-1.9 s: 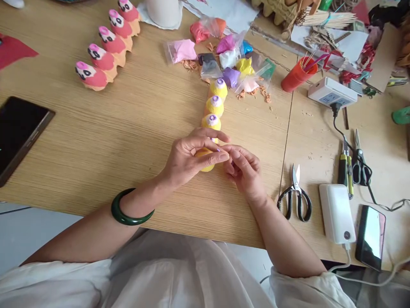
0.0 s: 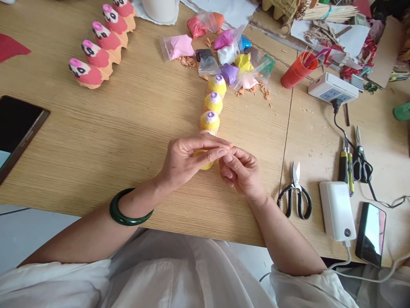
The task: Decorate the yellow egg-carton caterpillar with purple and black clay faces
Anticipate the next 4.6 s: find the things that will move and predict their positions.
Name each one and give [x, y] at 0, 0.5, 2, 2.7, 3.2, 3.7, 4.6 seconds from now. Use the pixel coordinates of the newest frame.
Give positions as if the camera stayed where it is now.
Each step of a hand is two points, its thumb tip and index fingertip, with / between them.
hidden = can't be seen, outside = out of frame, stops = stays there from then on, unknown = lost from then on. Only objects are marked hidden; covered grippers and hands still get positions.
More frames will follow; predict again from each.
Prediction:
small piece of purple clay: [227, 150] [220, 144] [227, 150] [227, 147] [227, 149] [227, 149] [222, 148]
left hand: [228, 151]/[230, 150] [227, 148]/[225, 150] [225, 150]/[219, 153] [227, 149]/[225, 149] [229, 152]/[228, 148] [226, 151]/[231, 152] [214, 136]/[227, 134]
right hand: [225, 152]/[220, 160] [229, 145]/[224, 166] [228, 150]/[224, 147] [228, 147]/[224, 146] [229, 147]/[225, 149] [224, 151]/[223, 163] [223, 149]/[219, 154]

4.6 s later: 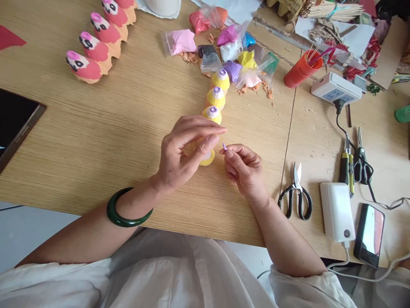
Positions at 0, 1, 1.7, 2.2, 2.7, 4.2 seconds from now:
small piece of purple clay: [225, 147] [219, 152] [216, 152] [216, 151] [214, 150] [211, 149]
left hand: [218, 135]/[230, 133] [213, 149]/[219, 148] [209, 149]/[212, 150] [207, 149]/[212, 149] [202, 147]/[211, 138] [202, 151]/[209, 152]
right hand: [226, 148]/[221, 153] [217, 155]/[215, 154] [214, 155]/[212, 154] [214, 153]/[213, 151] [211, 151]/[212, 152] [208, 149]/[209, 150]

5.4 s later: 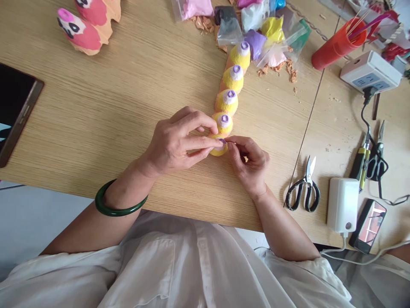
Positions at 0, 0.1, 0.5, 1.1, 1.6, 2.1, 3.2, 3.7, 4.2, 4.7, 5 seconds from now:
small piece of purple clay: [226, 141] [226, 141] [225, 141] [222, 146] [224, 143] [224, 143] [220, 147] [221, 149] [221, 144] stops
left hand: [214, 144]/[222, 145] [214, 143]/[223, 145] [215, 144]/[221, 143] [212, 135]/[225, 134] [217, 141]/[224, 141] [222, 142]/[222, 143] [217, 141]/[220, 144] [219, 149]/[221, 148] [220, 147]/[220, 144] [222, 144]/[219, 142] [225, 146]/[220, 144]
right hand: [228, 143]/[223, 144] [227, 143]/[222, 144] [227, 144]/[222, 143] [223, 149]/[221, 148] [224, 145]/[224, 145] [225, 144]/[224, 145] [218, 156]/[218, 144] [218, 155]/[218, 144] [218, 156]/[217, 143] [223, 147]/[220, 142] [222, 148]/[221, 146]

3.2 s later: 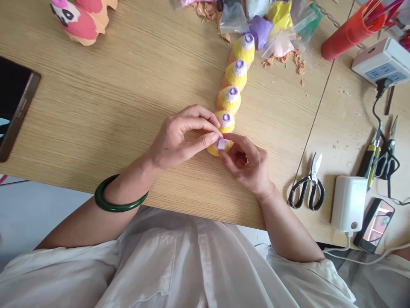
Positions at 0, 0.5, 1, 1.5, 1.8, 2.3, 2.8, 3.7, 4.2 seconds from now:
left hand: [219, 136]/[222, 139] [220, 145]/[223, 144] [222, 142]/[222, 139] [224, 139]/[221, 137] [227, 141]/[221, 139] [225, 138]/[221, 139] [226, 139]/[223, 140] [226, 150]/[225, 143] [221, 149]/[224, 142]
right hand: [219, 152]/[220, 139] [219, 151]/[219, 139] [220, 151]/[219, 139] [225, 143]/[222, 138] [224, 143]/[223, 141] [228, 144]/[226, 147] [225, 149]/[223, 147] [232, 147]/[228, 147] [225, 149]/[225, 148]

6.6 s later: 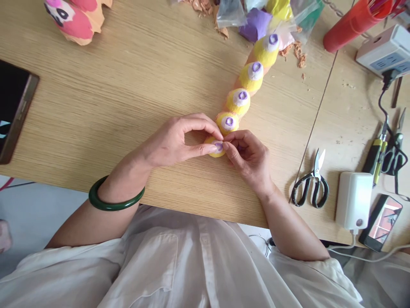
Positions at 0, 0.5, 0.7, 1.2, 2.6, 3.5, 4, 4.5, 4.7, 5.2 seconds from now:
yellow egg-carton caterpillar: [238, 102] [238, 99] [241, 92] [237, 93] stops
small piece of purple clay: [244, 136] [263, 130] [257, 134] [240, 142] [232, 146] [234, 144] [231, 144] [246, 136] [251, 133] [247, 155]
left hand: [221, 154]/[223, 143] [225, 149]/[228, 138] [226, 141]/[229, 132] [224, 136]/[232, 135] [231, 144]/[229, 146] [231, 146]/[234, 141] [230, 143]/[230, 140] [229, 140]/[228, 142] [227, 134]/[228, 137] [231, 141]/[224, 147]
right hand: [221, 144]/[225, 143] [256, 126]/[254, 125] [263, 123]/[257, 124] [241, 142]/[237, 134] [228, 151]/[225, 144] [233, 147]/[232, 147] [229, 149]/[230, 148] [242, 138]/[239, 141] [248, 131]/[247, 128] [227, 152]/[227, 145]

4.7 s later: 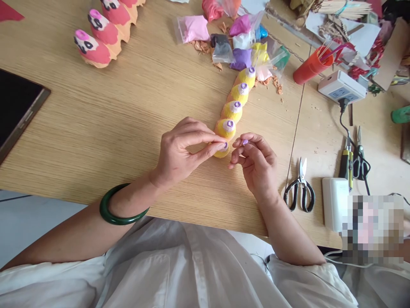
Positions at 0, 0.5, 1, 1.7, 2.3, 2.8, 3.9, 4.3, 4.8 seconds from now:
small piece of purple clay: [245, 142] [243, 160] [248, 155] [245, 155] [243, 154] [241, 156] [239, 153] stops
left hand: [226, 142]/[226, 145] [229, 148]/[222, 154] [221, 136]/[222, 138] [227, 149]/[231, 150] [218, 134]/[222, 134] [224, 142]/[226, 138] [226, 144]/[225, 141] stops
right hand: [242, 141]/[241, 138] [226, 158]/[226, 152] [231, 147]/[231, 151] [229, 151]/[227, 155] [227, 150]/[228, 152] [225, 152]/[223, 153] [220, 151]/[231, 152] [225, 147]/[230, 151] [224, 148]/[229, 151]

